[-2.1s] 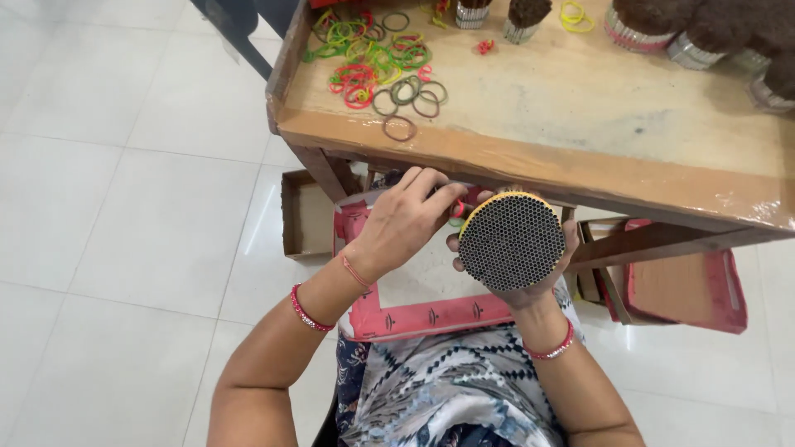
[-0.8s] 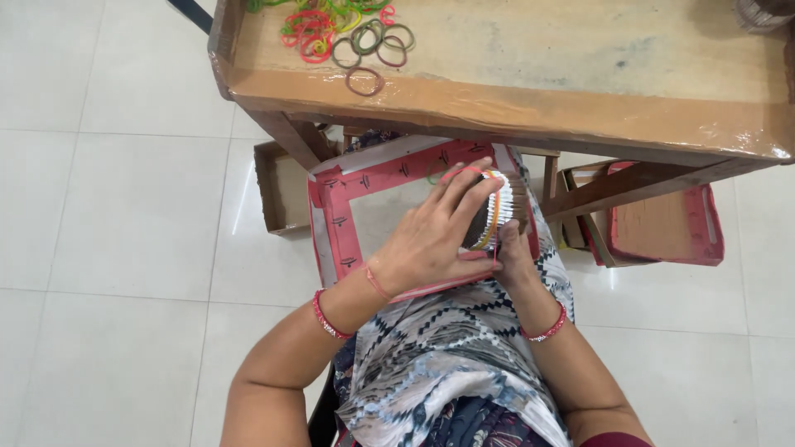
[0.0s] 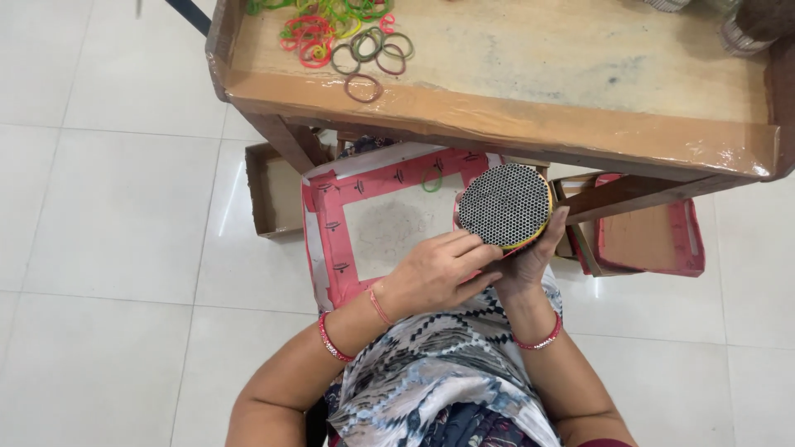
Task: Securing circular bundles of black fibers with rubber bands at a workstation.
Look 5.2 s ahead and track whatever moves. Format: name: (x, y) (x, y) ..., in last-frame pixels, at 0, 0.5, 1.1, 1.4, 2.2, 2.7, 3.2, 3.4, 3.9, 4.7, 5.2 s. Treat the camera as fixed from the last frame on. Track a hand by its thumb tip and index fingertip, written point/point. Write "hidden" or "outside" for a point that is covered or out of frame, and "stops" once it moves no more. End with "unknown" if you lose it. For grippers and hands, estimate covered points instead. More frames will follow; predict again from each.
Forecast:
large fiber bundle with yellow and orange bands: (504, 207) (613, 180) (526, 211) (504, 225) (505, 215) (547, 40) (573, 25) (514, 145) (488, 204) (496, 211) (485, 220)
pink rubber band: (494, 252) (485, 237) (447, 215) (473, 229) (516, 209) hidden hidden hidden hidden hidden hidden
left hand: (495, 280)/(498, 257) (388, 281)/(395, 290) (474, 278)/(437, 162) (496, 285)/(470, 170) (438, 177)/(447, 178) (437, 209)/(432, 209) (450, 209)/(442, 191) (496, 225)/(440, 124) (485, 262)/(443, 151) (488, 259)/(434, 181) (472, 264)/(431, 160)
right hand: (568, 209)/(519, 183) (687, 200)/(611, 145) (581, 250)/(548, 157) (503, 307)/(540, 171) (495, 268)/(512, 159) (524, 80)/(544, 1) (548, 51)/outside (565, 137)/(503, 85) (562, 185)/(490, 153) (559, 212)/(503, 163) (566, 218)/(488, 168)

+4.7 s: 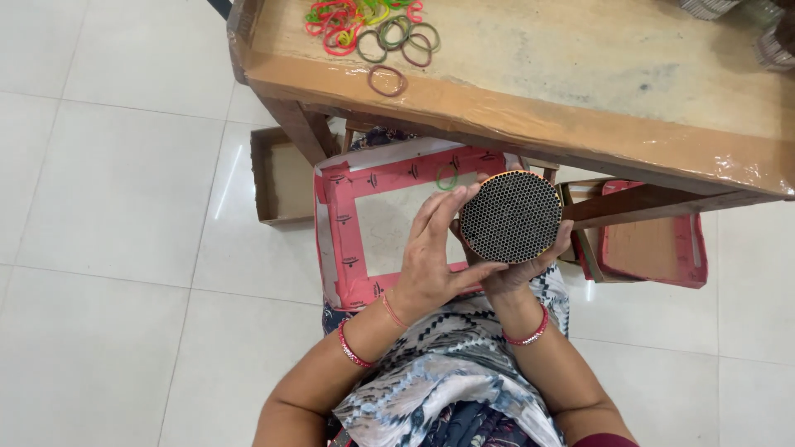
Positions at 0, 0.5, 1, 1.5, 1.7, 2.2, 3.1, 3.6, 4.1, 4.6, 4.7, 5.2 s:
large fiber bundle with yellow and orange bands: (511, 217) (500, 227) (489, 228) (486, 232) (493, 230) (489, 226) (490, 225) (485, 229) (487, 227) (505, 213) (557, 154) (599, 9)
left hand: (501, 266)/(452, 185) (485, 271)/(451, 164) (485, 276)/(470, 184) (482, 277)/(474, 188) (489, 285)/(478, 187) (486, 281)/(468, 175) (484, 275)/(462, 168) (476, 275)/(465, 183) (481, 280)/(467, 179) (477, 280)/(451, 169) (466, 262)/(434, 166) (431, 219)/(424, 180)
right hand: (576, 222)/(518, 168) (583, 228)/(503, 172) (553, 222)/(494, 182) (550, 226)/(497, 195) (557, 227)/(497, 189) (551, 225)/(493, 189) (553, 217)/(493, 187) (547, 226)/(491, 195) (548, 222)/(494, 192) (560, 209)/(505, 158) (547, 171)/(558, 97) (561, 47)/outside

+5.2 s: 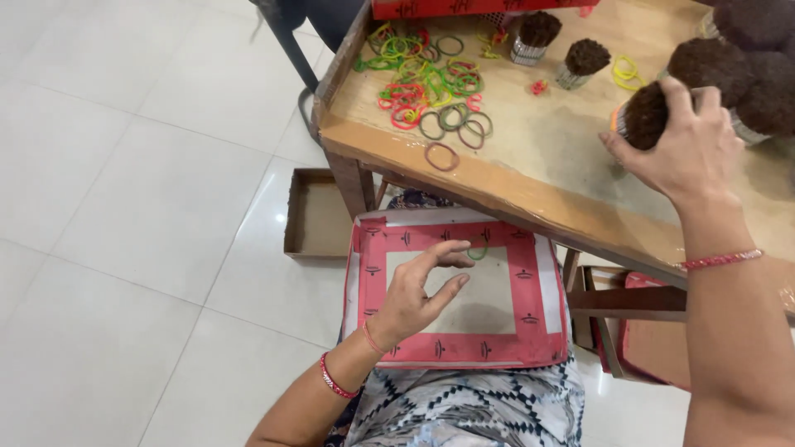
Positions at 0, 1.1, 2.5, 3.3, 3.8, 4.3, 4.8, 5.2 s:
large fiber bundle with yellow and orange bands: (641, 119) (538, 293) (568, 304) (659, 308) (609, 312) (570, 328) (556, 330) (545, 333)
pink rubber band: hidden (545, 234) (507, 292) (525, 313) (540, 294) (536, 306) (534, 321) (527, 325)
left hand: (464, 278)/(464, 241) (533, 226)/(541, 215) (521, 342)/(501, 300) (423, 304)/(436, 314) (548, 365)/(537, 247) (550, 365)/(543, 260) (541, 341)/(538, 268) (504, 273)/(515, 269)
right hand: (602, 145)/(657, 93) (592, 306)/(544, 278) (628, 312)/(566, 265) (727, 335)/(660, 273) (665, 352)/(634, 267) (517, 365)/(588, 286) (508, 366)/(570, 290) (509, 375)/(546, 293)

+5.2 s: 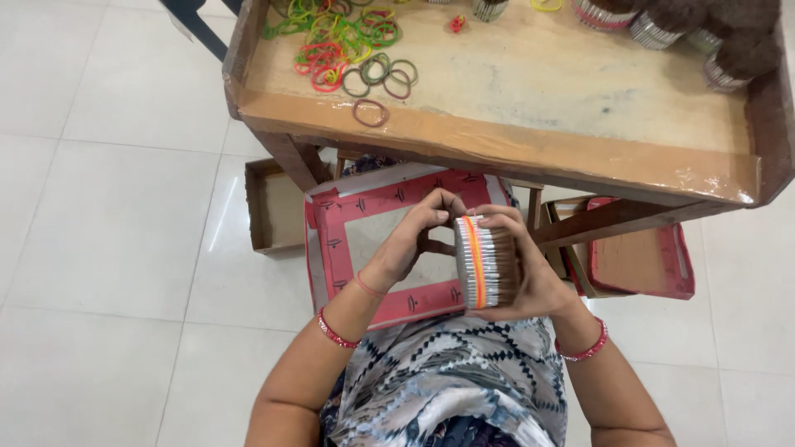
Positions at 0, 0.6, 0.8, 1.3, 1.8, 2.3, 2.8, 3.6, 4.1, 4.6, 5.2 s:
large fiber bundle with yellow and orange bands: (486, 261) (551, 39) (568, 33) outside outside stops
small brown fiber bundle: (665, 21) (665, 21) (665, 21) (665, 21) (630, 35) (642, 44) (640, 79) (613, 113) (579, 130) (492, 101) (504, 89)
small brown fiber bundle: hidden outside outside outside outside outside (651, 8) (592, 61) (550, 84) (462, 63) (467, 53)
small brown fiber bundle: (739, 60) (739, 60) (739, 60) (739, 60) (739, 60) (739, 60) (739, 60) (669, 66) (581, 80) (506, 52) (513, 40)
left hand: (446, 216)/(459, 211) (455, 219)/(451, 220) (448, 206)/(442, 208) (528, 170)/(528, 162) (531, 166)/(533, 158) (514, 173)/(517, 166) (519, 173)/(519, 166) (556, 102)/(581, 32) (512, 130)/(533, 55) (441, 109)/(440, 39) (459, 116)/(447, 18)
right hand: (468, 310)/(481, 223) (524, 113)/(547, 29) (533, 108)/(560, 27) (531, 62)/outside (594, 32)/outside (584, 41)/outside (589, 62)/outside (677, 41)/(706, 30) (567, 169)/(607, 58) (472, 139)/(540, 36) (497, 130)/(534, 18)

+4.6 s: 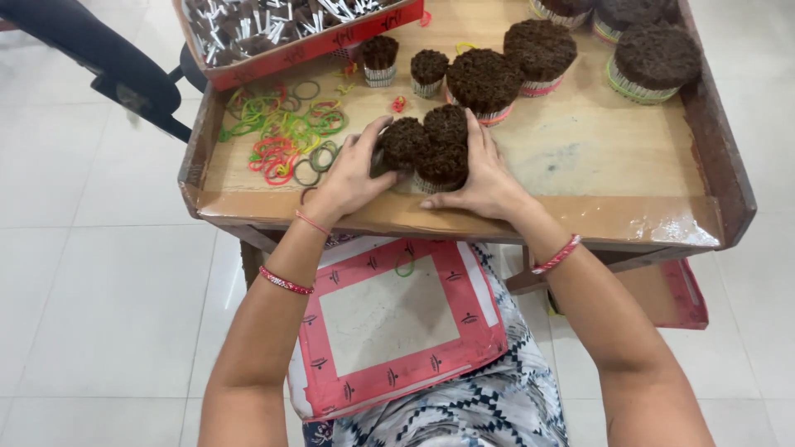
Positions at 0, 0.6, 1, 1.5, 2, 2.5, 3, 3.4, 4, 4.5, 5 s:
small brown fiber bundle: (441, 168) (446, 160) (449, 154) (451, 159) (446, 163) (446, 163) (446, 163) (446, 163) (446, 153) (442, 153) (448, 154)
small brown fiber bundle: (401, 144) (402, 137) (406, 132) (409, 137) (413, 135) (413, 135) (413, 135) (413, 135) (412, 127) (419, 121) (423, 131)
small brown fiber bundle: (446, 125) (444, 118) (439, 115) (449, 120) (451, 120) (451, 120) (451, 120) (451, 120) (450, 112) (456, 117) (463, 126)
green rubber band: hidden hidden hidden hidden hidden (319, 85) (425, 240) (454, 107) (444, 173) (440, 173) (438, 173)
left hand: (398, 178)/(387, 118) (415, 182)/(388, 103) (426, 183)/(388, 98) (416, 174)/(396, 95) (319, 123)/(316, 109) (318, 101)/(311, 78) (374, 243)/(382, 237) (377, 146)/(397, 99) (384, 132)/(399, 106) (388, 142)/(391, 118) (438, 179)/(404, 87)
right hand: (427, 203)/(477, 106) (449, 194)/(469, 92) (445, 193)/(459, 99) (461, 188)/(492, 96) (554, 148)/(586, 119) (455, 179)/(472, 135) (486, 237)/(476, 223) (505, 190)/(510, 113) (474, 173)/(462, 120) (477, 171)/(479, 118) (450, 184)/(468, 111)

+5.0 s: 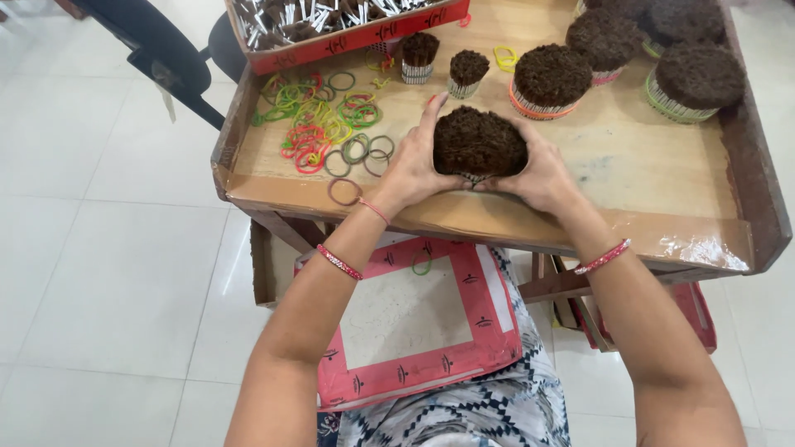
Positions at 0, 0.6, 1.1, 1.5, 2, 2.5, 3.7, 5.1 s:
small brown fiber bundle: (482, 159) (468, 155) (471, 157) (466, 157) (465, 159) (465, 158) (491, 249) (494, 264)
small brown fiber bundle: (457, 134) (448, 130) (450, 132) (445, 133) (443, 135) (442, 134) (458, 222) (469, 246)
small brown fiber bundle: (499, 132) (484, 122) (486, 125) (481, 124) (481, 127) (480, 126) (516, 259) (499, 300)
green rubber band: (465, 179) (463, 179) (467, 179) (457, 185) (454, 183) hidden (439, 218) (489, 255)
left hand: (466, 184)/(439, 89) (450, 185)/(430, 92) (434, 175)/(423, 91) (447, 184)/(424, 96) (442, 188)/(423, 98) (438, 182)/(424, 103) (487, 280)/(538, 269) (453, 278)/(459, 270)
right hand: (478, 190)/(501, 118) (467, 193)/(504, 90) (466, 202)/(514, 109) (467, 192)/(499, 86) (464, 194)/(497, 81) (461, 196)/(494, 85) (499, 265)/(485, 261) (520, 283)/(480, 250)

